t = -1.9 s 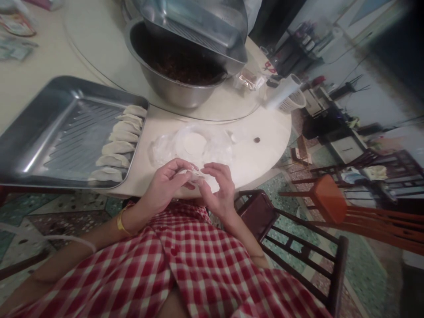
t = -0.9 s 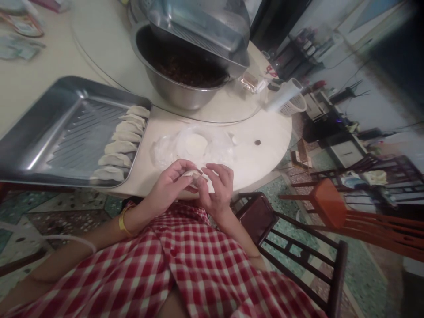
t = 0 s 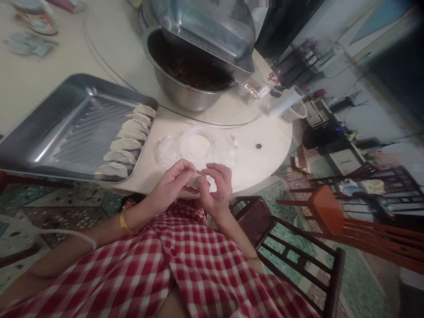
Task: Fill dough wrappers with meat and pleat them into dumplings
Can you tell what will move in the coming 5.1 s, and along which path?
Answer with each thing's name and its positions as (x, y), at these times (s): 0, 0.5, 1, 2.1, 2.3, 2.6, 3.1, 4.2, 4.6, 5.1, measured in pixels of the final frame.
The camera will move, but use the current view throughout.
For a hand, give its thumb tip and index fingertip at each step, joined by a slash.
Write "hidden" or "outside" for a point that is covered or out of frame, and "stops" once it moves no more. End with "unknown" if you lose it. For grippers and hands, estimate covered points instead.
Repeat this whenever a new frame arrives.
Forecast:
left hand: (195, 170)/(192, 172) (198, 180)/(196, 177) (198, 177)/(194, 178) (196, 185)/(198, 168) (196, 184)/(198, 167) (194, 185)/(198, 167) (196, 187)/(199, 169) (196, 174)/(195, 175) (197, 176)/(194, 175) (190, 170)/(185, 169)
right hand: (204, 178)/(201, 173) (203, 177)/(201, 173) (201, 177)/(197, 175) (200, 179)/(195, 180) (197, 180)/(195, 174) (197, 180)/(192, 178) (193, 182)/(189, 180) (206, 177)/(200, 178) (202, 178)/(198, 177) (208, 181)/(205, 172)

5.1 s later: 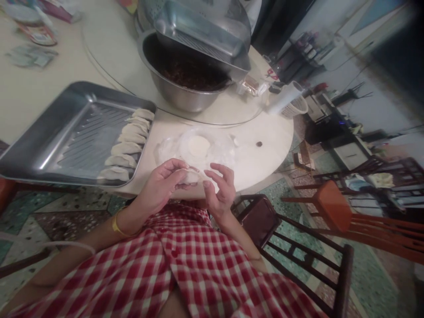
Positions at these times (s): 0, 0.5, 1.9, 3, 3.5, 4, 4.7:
pleated dumpling: (194, 177) (195, 178) (194, 177) (196, 186) (187, 182) (178, 182) (168, 184)
left hand: (189, 171)/(185, 170) (190, 171)/(184, 171) (196, 174)/(202, 168) (190, 191)/(200, 177) (186, 188)/(195, 172) (183, 187)/(189, 179) (181, 187)/(183, 186)
right hand: (208, 181)/(204, 173) (208, 183)/(204, 175) (202, 173)/(194, 169) (189, 199)/(184, 199) (182, 188)/(180, 181) (175, 186)/(172, 178) (168, 180)/(166, 182)

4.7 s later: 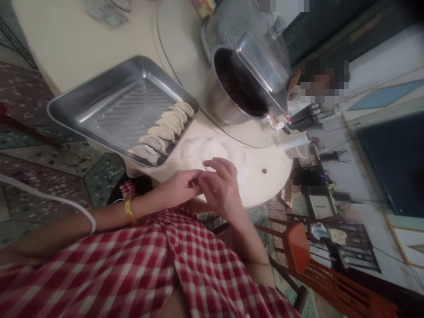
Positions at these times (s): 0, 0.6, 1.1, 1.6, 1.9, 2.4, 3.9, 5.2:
pleated dumpling: (199, 181) (173, 114) (169, 93) (165, 88) (165, 91) (168, 92) (166, 92) (171, 96)
left hand: (208, 189)/(207, 188) (176, 119)/(179, 109) (172, 91)/(173, 88) (166, 90)/(166, 86) (166, 87)/(165, 89) (170, 88)/(170, 91) (165, 85)/(161, 88) (175, 95)/(171, 95)
right hand: (204, 179)/(200, 179) (233, 174)/(231, 168) (244, 175)/(241, 171) (243, 177)/(241, 172) (243, 178)/(241, 174) (243, 182)/(242, 177) (247, 188)/(243, 184) (249, 192)/(246, 187)

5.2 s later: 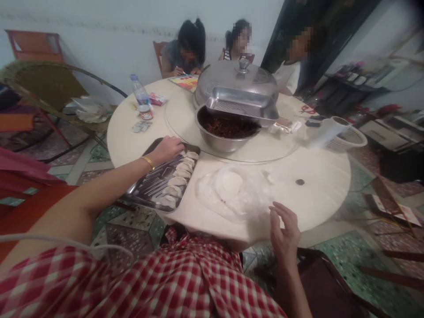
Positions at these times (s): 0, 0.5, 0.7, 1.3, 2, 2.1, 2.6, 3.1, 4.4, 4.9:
left hand: (182, 150)/(181, 150) (186, 153)/(184, 153) (183, 149)/(184, 148) (173, 148)/(172, 149) (174, 147)/(172, 147) (175, 146)/(174, 147) (179, 147)/(177, 148) (182, 149)/(181, 150) (186, 151)/(183, 154) (186, 149)/(186, 148)
right hand: (273, 214)/(269, 208) (275, 214)/(271, 209) (274, 214)/(271, 209) (275, 215)/(271, 210) (275, 217)/(271, 212) (274, 218)/(271, 212) (279, 218)/(276, 212) (287, 216)/(284, 209) (284, 214)/(281, 209) (283, 212)/(282, 206)

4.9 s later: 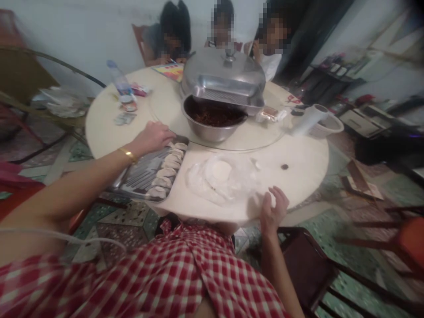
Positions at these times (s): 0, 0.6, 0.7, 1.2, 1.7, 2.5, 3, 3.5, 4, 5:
left hand: (173, 139)/(174, 138) (219, 195)/(220, 193) (217, 194)/(217, 193) (214, 188)/(217, 188) (217, 177)/(217, 178) (221, 170)/(219, 172) (218, 177)/(220, 173) (218, 174)/(220, 171) (219, 176)/(219, 173) (207, 151)/(226, 156)
right hand: (268, 194)/(267, 188) (222, 178)/(222, 175) (221, 178)/(222, 176) (220, 176)/(222, 177) (225, 174)/(224, 175) (223, 172)/(222, 174) (227, 170)/(224, 173) (228, 168)/(226, 170) (231, 159)/(230, 161) (227, 156)/(230, 158)

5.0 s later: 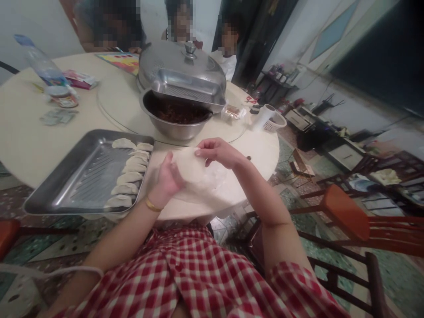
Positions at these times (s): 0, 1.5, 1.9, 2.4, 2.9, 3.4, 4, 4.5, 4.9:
round dough wrapper: (189, 165) (182, 172) (182, 173) (182, 173) (182, 173) (183, 172) (181, 169) (179, 168) (183, 169)
metal spoon: hidden hidden hidden hidden hidden hidden (174, 114) (198, 131) (204, 161)
scoop of meat filling: hidden hidden hidden hidden hidden hidden (156, 113) (173, 128) (179, 162)
left hand: (174, 150)/(195, 154) (168, 153)/(184, 151) (168, 154)/(184, 151) (169, 155)/(184, 151) (169, 155)/(184, 151) (169, 154)/(183, 150) (169, 154)/(180, 148) (162, 153)/(179, 148) (164, 153)/(183, 149)
right hand: (194, 153)/(198, 154) (191, 111)/(194, 119) (191, 114)/(193, 121) (194, 111)/(197, 119) (194, 113)/(196, 121) (190, 114)/(189, 121) (189, 112)/(190, 113) (215, 129)/(216, 135) (219, 161)/(217, 166)

